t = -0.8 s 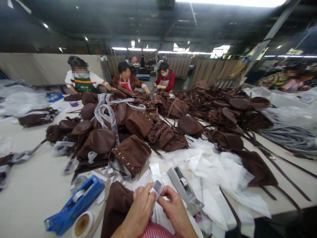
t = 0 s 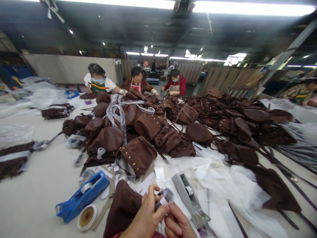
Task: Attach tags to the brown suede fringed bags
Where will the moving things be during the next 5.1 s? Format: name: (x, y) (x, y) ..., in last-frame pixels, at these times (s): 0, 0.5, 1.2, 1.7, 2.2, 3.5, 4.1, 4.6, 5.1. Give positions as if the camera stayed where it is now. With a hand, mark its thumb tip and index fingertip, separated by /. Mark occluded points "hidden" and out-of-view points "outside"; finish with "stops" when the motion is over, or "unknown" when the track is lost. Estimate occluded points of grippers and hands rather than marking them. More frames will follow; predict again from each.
brown suede bag with gold eyelets: (121, 206) (120, 207) (122, 209) (124, 207) (121, 203) (128, 198) (130, 206) (133, 212) (124, 196)
coiled plastic-wrapped strap: (164, 198) (163, 200) (164, 203) (168, 193) (165, 186) (116, 171) stops
left hand: (165, 208)/(162, 193) (155, 198)/(161, 199) (161, 201)/(160, 211) (162, 202)/(167, 204) (152, 211)/(156, 192) (126, 172)/(126, 171) (123, 182)/(122, 181) (134, 190)/(137, 185) (160, 217)/(157, 197)
right hand: (170, 203)/(163, 205) (174, 202)/(166, 204) (171, 207)/(162, 207) (168, 200)/(163, 201) (169, 187)/(166, 186) (147, 200)/(142, 204) (170, 205)/(167, 208) (165, 189)/(165, 191) (175, 237)/(169, 215)

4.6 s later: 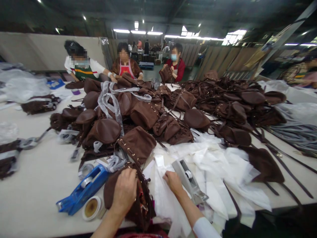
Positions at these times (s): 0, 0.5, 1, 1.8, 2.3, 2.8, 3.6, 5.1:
brown suede bag with gold eyelets: (136, 202) (126, 188) (126, 188) (126, 188) (126, 188) (126, 188) (126, 188) (131, 197)
clear plastic sleeve: hidden hidden (160, 172) (161, 175) (149, 179) (128, 186) outside (88, 234)
left hand: (135, 181)/(138, 176) (162, 200)/(158, 183) (158, 183)/(155, 170) (157, 178)/(160, 176) (140, 136)/(138, 131) (120, 180)/(122, 176) outside (91, 223)/(96, 217)
right hand: (166, 175)/(166, 177) (176, 213)/(170, 196) (169, 187)/(164, 174) (168, 180)/(166, 185) unknown

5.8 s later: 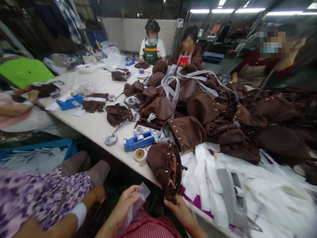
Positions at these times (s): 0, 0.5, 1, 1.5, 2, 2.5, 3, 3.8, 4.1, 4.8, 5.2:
brown suede bag with gold eyelets: (165, 167) (168, 167) (171, 167) (174, 167) (175, 187) (172, 189) (173, 195) (175, 191) (175, 193) (174, 188) (173, 184)
clear plastic sleeve: (139, 198) (147, 229) outside outside outside outside outside outside outside outside outside
left hand: (141, 194)/(143, 190) (147, 224)/(141, 228) outside outside outside outside outside outside outside outside outside

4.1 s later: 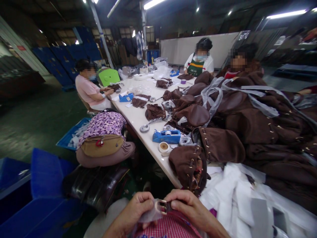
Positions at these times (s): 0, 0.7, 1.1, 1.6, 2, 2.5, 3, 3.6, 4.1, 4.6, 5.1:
clear plastic sleeve: (153, 212) (149, 205) (153, 203) (159, 200) (159, 204) (158, 204) (156, 204) (153, 201) (150, 197) (161, 193) (159, 193)
left hand: (155, 199)/(153, 208) (154, 197)/(154, 202) (156, 197)/(161, 201) (159, 202)/(163, 192) (162, 205)/(162, 177) (156, 210)/(163, 208) (162, 207)/(165, 201) (161, 202)/(170, 193) (159, 202)/(166, 184) unknown
right hand: (170, 204)/(165, 206) (169, 201)/(162, 199) (166, 203)/(160, 201) (167, 202)/(166, 205) (163, 209)/(161, 199) (169, 203)/(168, 204) (166, 200)/(165, 202) (171, 196)/(171, 200) (171, 193)/(168, 196) (174, 192)/(172, 193) (174, 189)/(173, 189)

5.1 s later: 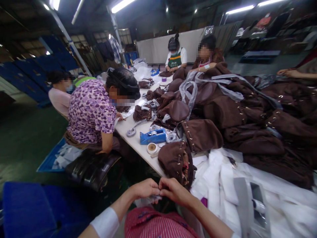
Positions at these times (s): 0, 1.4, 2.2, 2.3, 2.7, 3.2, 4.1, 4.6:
brown suede bag with gold eyelets: (176, 162) (179, 160) (178, 160) (178, 159) (184, 157) (186, 156) (180, 159) (183, 165)
clear plastic sleeve: (148, 200) (173, 202) (171, 201) (171, 201) (193, 210) (212, 237) (197, 215) (199, 211)
left hand: (162, 194)/(160, 199) (180, 201)/(181, 198) (182, 196)/(177, 200) (183, 195)/(178, 198) (193, 191)/(193, 194) (199, 193)/(199, 192) (194, 198)/(194, 200) (196, 204)/(202, 204)
right hand: (162, 192)/(161, 193) (183, 195)/(181, 194) (185, 193)/(174, 179) (185, 193)/(174, 181) (196, 225)/(188, 211) outside (199, 207)/(195, 211) unknown

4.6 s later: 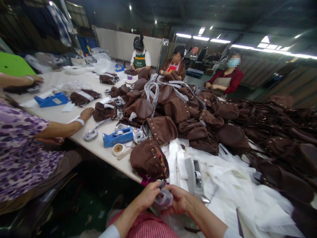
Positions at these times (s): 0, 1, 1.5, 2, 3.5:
clear plastic sleeve: (163, 198) (162, 196) (164, 193) (160, 200) (148, 195)

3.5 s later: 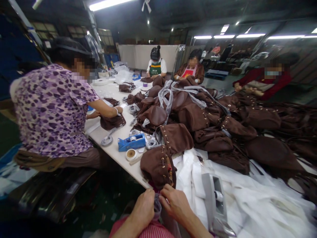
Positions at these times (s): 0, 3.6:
brown suede bag with gold eyelets: (158, 168) (159, 160)
clear plastic sleeve: (157, 207) (157, 188)
left hand: (153, 204)/(157, 199) (157, 184)/(154, 190)

